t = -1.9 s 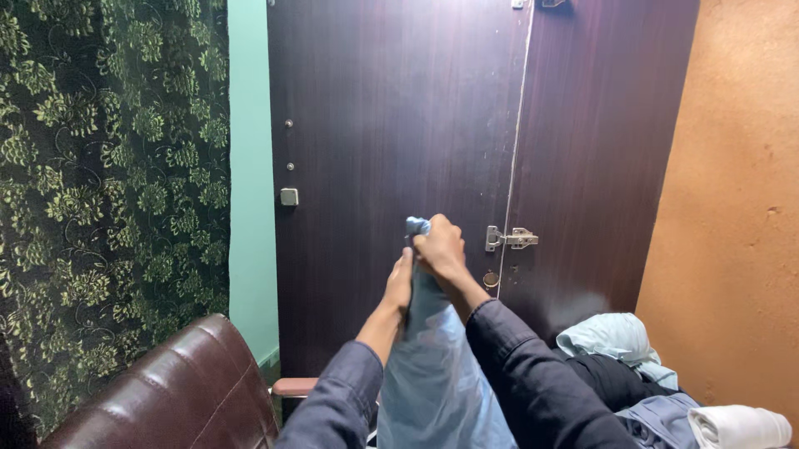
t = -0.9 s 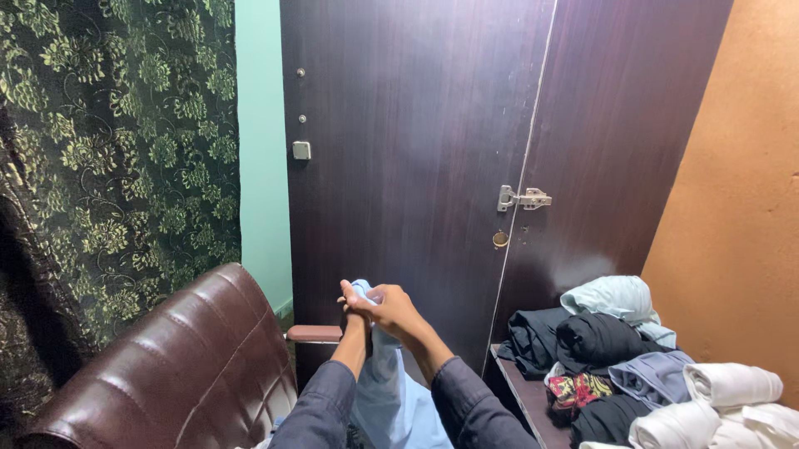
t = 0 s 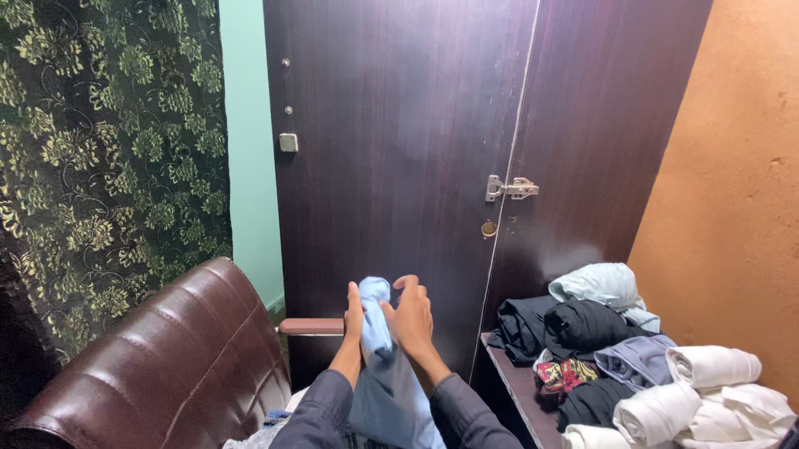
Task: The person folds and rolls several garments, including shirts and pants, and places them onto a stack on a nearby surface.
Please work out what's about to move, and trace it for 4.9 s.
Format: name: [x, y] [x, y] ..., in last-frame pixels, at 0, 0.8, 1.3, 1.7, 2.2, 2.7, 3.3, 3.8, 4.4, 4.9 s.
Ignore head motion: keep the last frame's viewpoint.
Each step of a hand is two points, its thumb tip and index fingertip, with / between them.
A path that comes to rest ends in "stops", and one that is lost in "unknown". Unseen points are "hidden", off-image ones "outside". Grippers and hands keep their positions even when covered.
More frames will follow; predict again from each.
light blue garment: [380, 349] [391, 336] [389, 358] [399, 350] [387, 341] [404, 344] [399, 337] [376, 346] [383, 345] [366, 382]
left hand: [348, 284]/[372, 287] [361, 274]/[387, 276] [362, 287]/[371, 310] [382, 289]/[386, 292] [358, 279]/[379, 290] [388, 287]/[396, 294] [370, 291]/[382, 285] [343, 295]/[372, 302] [360, 305]/[364, 303] [336, 347]/[363, 344]
right hand: [385, 302]/[406, 288] [403, 288]/[408, 280] [394, 297]/[399, 319] [408, 305]/[416, 300] [407, 308]/[408, 309] [408, 318]/[437, 304] [406, 314]/[399, 316] [389, 325]/[398, 332] [389, 324]/[386, 329] [380, 365]/[391, 359]

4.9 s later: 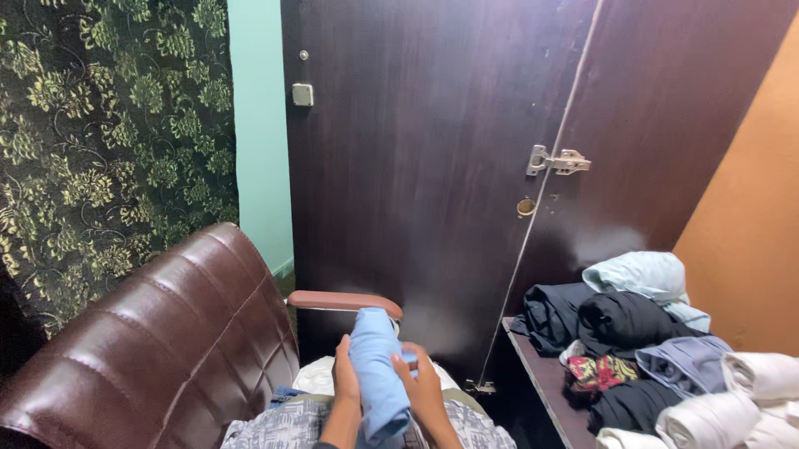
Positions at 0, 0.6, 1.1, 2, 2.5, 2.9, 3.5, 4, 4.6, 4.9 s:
light blue garment: [378, 374] [384, 383] [433, 354] [685, 324] [697, 319] [690, 316] stops
cream white pants: [318, 375] [318, 375] [318, 375] [318, 375] [318, 375] [318, 375] [374, 378] [372, 358] [397, 306] [413, 294]
left hand: [347, 337]/[377, 334] [361, 344]/[378, 346] [433, 300]/[460, 312] [668, 307]/[690, 279] [481, 284]/[481, 285] [340, 352]/[345, 348] [345, 374]/[349, 361] [345, 341]/[348, 328] [390, 214]/[382, 212] [399, 186]/[384, 196]
right hand: [395, 360]/[407, 352] [404, 373]/[395, 374] [465, 358]/[462, 343] [705, 304]/[690, 309] [631, 262]/[650, 256] [418, 331]/[417, 332] [401, 368]/[394, 349] [408, 349]/[410, 341] [438, 246]/[439, 246] [449, 192]/[458, 200]

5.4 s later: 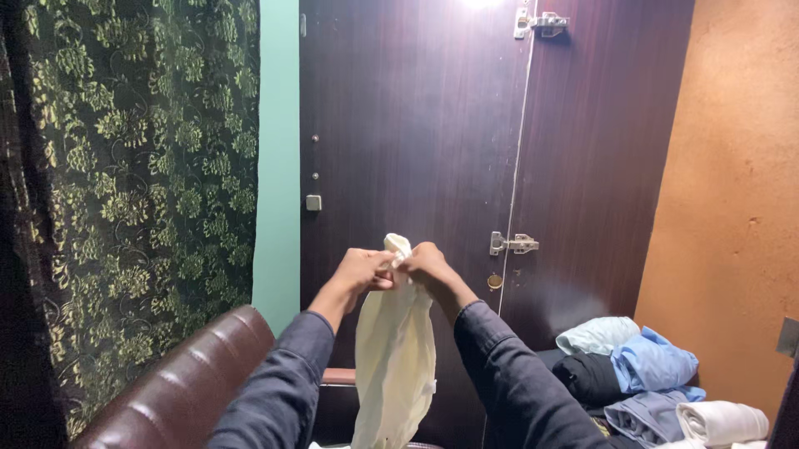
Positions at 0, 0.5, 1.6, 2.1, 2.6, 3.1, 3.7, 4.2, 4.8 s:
cream white pants: [395, 343] [403, 325] [404, 363] [401, 364] [407, 377] [407, 358] [408, 362] [404, 364] [395, 361]
left hand: [386, 251]/[393, 262] [398, 252]/[399, 262] [403, 309]/[390, 306] [374, 312]/[392, 316] [391, 323]/[390, 326] [383, 311]/[401, 317] [390, 313]/[399, 320] [390, 316]/[390, 334] [365, 323]/[393, 328]
right hand: [402, 265]/[411, 270] [400, 251]/[392, 248] [413, 316]/[412, 322] [405, 336]/[421, 333] [409, 342]/[412, 347] [412, 326]/[405, 328] [412, 325]/[405, 328] [419, 321]/[416, 342] [407, 336]/[393, 343]

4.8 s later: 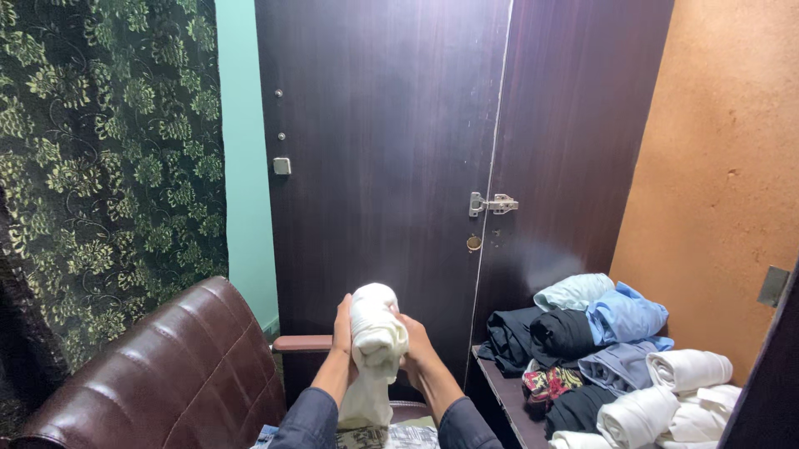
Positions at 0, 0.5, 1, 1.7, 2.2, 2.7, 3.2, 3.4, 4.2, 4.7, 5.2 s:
cream white pants: [376, 334] [384, 346] [372, 342] [375, 336] [375, 350] [370, 374] [364, 367] [369, 372] [392, 370] [482, 337] [618, 284]
left hand: [347, 292]/[375, 296] [359, 307]/[370, 315] [340, 304]/[367, 305] [341, 304]/[369, 310] [357, 310]/[359, 315] [352, 343]/[373, 343] [353, 356]/[339, 346] [353, 339]/[355, 340] [376, 339]/[376, 336] [488, 312]/[455, 301] [618, 276]/[604, 250]
right hand: [389, 306]/[376, 313] [386, 316]/[394, 320] [392, 316]/[387, 338] [400, 317]/[372, 323] [376, 329]/[382, 327] [371, 363]/[373, 363] [359, 364]/[371, 349] [376, 366]/[382, 361] [407, 364]/[397, 360] [516, 353]/[511, 342] [624, 302]/[635, 296]

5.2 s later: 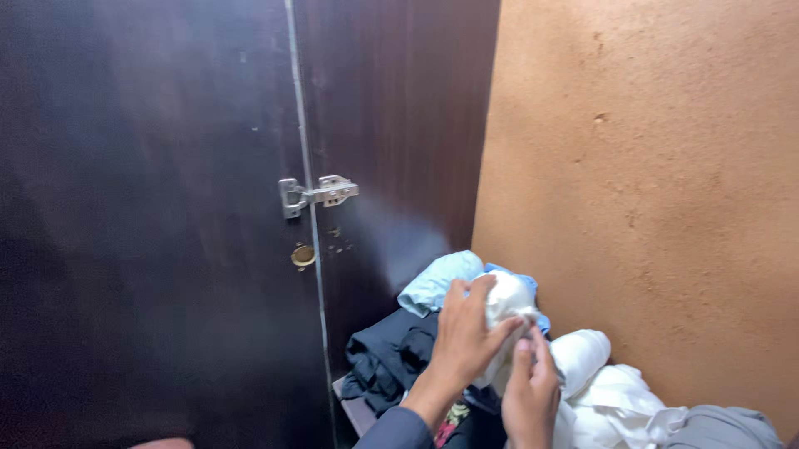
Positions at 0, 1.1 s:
cream white pants: [509, 312] [489, 330]
left hand: [517, 320]/[489, 278] outside
right hand: [523, 343]/[531, 324] outside

